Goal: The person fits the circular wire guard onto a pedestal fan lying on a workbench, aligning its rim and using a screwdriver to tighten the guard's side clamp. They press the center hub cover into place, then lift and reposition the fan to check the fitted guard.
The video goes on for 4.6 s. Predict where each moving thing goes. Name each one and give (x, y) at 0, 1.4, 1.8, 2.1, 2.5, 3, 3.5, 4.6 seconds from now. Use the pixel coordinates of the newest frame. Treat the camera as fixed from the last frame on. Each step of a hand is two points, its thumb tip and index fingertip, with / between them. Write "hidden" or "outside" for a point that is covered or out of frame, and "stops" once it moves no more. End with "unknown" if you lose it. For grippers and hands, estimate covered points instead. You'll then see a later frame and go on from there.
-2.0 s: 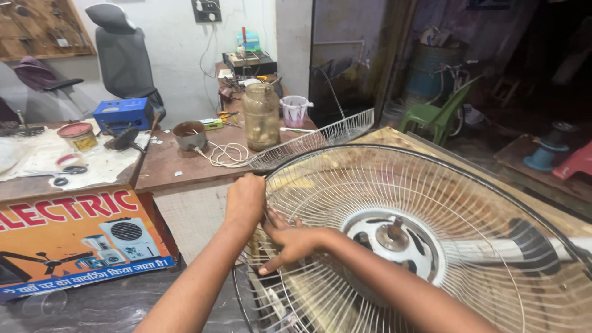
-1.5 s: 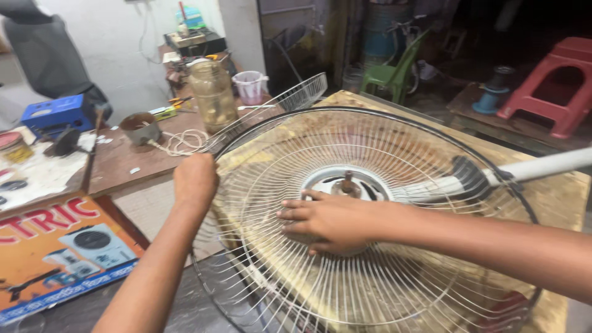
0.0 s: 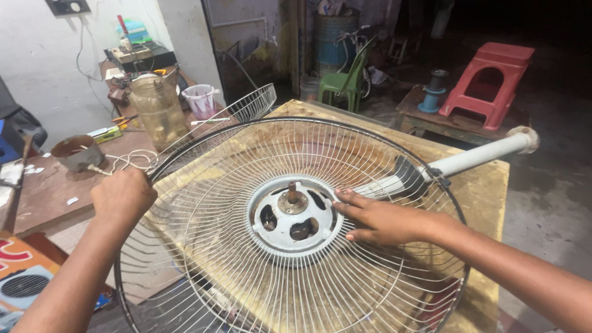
left hand: (146, 189)/(139, 189) (155, 180)/(151, 188) (153, 179)/(150, 186) (160, 178)/(151, 187) (160, 180)/(151, 190) (161, 179)/(151, 189) (162, 178)/(148, 189) (296, 201)/(290, 167)
right hand: (347, 238)/(334, 203) (347, 238)/(336, 202) (347, 237)/(334, 201) (347, 237)/(335, 202) (348, 238)/(336, 202) (346, 237)/(336, 201) (349, 236)/(336, 202) (369, 152)/(370, 103)

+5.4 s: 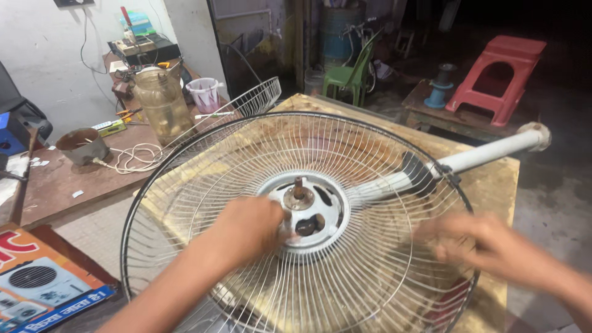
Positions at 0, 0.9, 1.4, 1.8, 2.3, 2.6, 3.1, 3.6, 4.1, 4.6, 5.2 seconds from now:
left hand: (292, 246)/(281, 231) outside/(325, 319) (297, 195)/(299, 181) (301, 196)/(297, 188) (294, 195)/(294, 189) (292, 197)/(291, 191) (291, 194)/(291, 184) (232, 226)/(273, 200) (265, 200)/(248, 178) (262, 200)/(250, 177) (259, 200)/(248, 177)
right hand: (432, 250)/(413, 239) outside (379, 242)/(360, 211) (403, 265)/(364, 220) (406, 273)/(362, 219) (405, 275)/(364, 220) (405, 276)/(366, 222) (396, 230)/(356, 175) stops

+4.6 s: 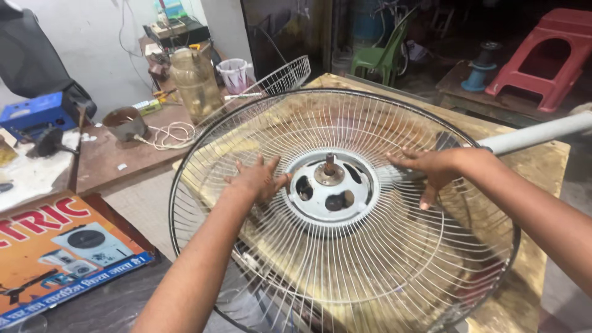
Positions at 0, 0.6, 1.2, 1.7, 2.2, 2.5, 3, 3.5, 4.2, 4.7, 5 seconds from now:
right hand: (430, 211)/(387, 156) (428, 211)/(389, 156) (427, 212)/(389, 158) (411, 205)/(389, 158) (413, 208)/(391, 160) (414, 208)/(392, 160) (414, 210)/(391, 161) (416, 208)/(391, 158) (411, 216)/(390, 166) stops

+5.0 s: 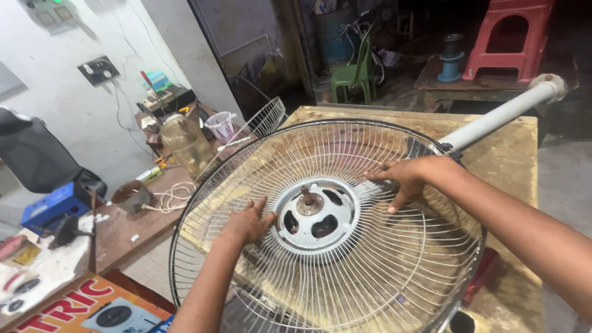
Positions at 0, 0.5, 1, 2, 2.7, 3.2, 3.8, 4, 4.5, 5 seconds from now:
front wire fan guard with dark logo cap: (251, 135) (251, 135) (251, 135) (251, 135) (251, 135) (251, 135) (251, 135) (243, 149) (224, 144) (216, 95)
left hand: (276, 212)/(263, 194) (275, 212)/(263, 193) (274, 211)/(263, 193) (273, 212)/(261, 193) (273, 214)/(262, 193) (268, 212)/(262, 193) (196, 145)/(193, 134) (211, 151)/(207, 145) (194, 114)/(192, 115) (97, 68)/(109, 72)
right hand: (393, 215)/(367, 175) (395, 214)/(367, 174) (396, 213)/(368, 174) (430, 203)/(410, 181) (490, 268)/(470, 246) (485, 159)/(472, 151) (448, 232)/(442, 215) (424, 242)/(421, 220) (419, 243)/(415, 220) (407, 237)/(398, 214)

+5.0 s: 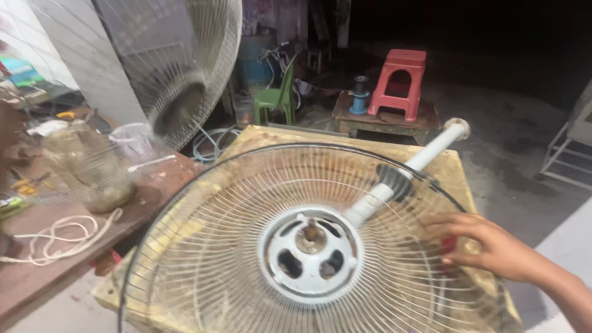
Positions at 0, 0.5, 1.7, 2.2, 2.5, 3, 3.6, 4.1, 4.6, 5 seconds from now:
front wire fan guard with dark logo cap: (176, 104) (275, 22) (312, 158) (305, 165) (304, 165) (306, 159) (314, 154) (317, 159) (317, 162) (323, 160)
left hand: (31, 41)/(50, 50) outside (178, 235)/(185, 235) (172, 255)/(186, 258) (165, 251)/(178, 257) (172, 234)/(182, 236) (174, 242)/(174, 235) (174, 247)/(185, 244) (164, 249)/(180, 243) (161, 221)/(175, 214)
right hand: (443, 260)/(422, 238) (517, 115)/(466, 114) (487, 170)/(465, 180) (508, 169)/(476, 175) (509, 177)/(475, 180) (474, 175)/(459, 181) (470, 172)/(455, 178) (476, 172)/(461, 179) (481, 171)/(463, 176) (485, 168)/(468, 171)

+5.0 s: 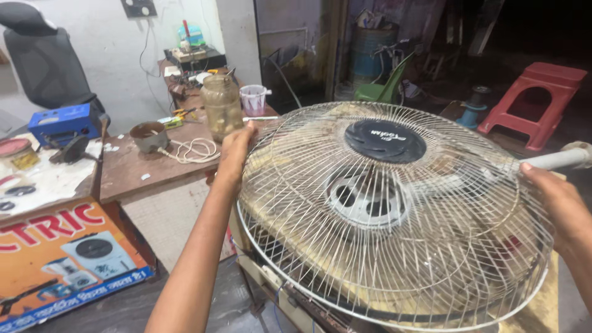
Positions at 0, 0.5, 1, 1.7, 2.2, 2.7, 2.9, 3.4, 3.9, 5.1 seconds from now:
front wire fan guard with dark logo cap: (385, 141) (379, 139) (353, 141) (281, 134) (258, 122) (268, 115) (257, 103) (251, 88) (236, 75) (239, 79)
left hand: (249, 126)/(258, 130) (244, 186)/(239, 159) (218, 205)/(219, 178) (186, 196)/(190, 166) (188, 164)/(199, 144) (220, 136)/(234, 129) (232, 125)/(242, 123) (235, 118)/(241, 116) (230, 116)/(234, 113) (239, 121)/(245, 120)

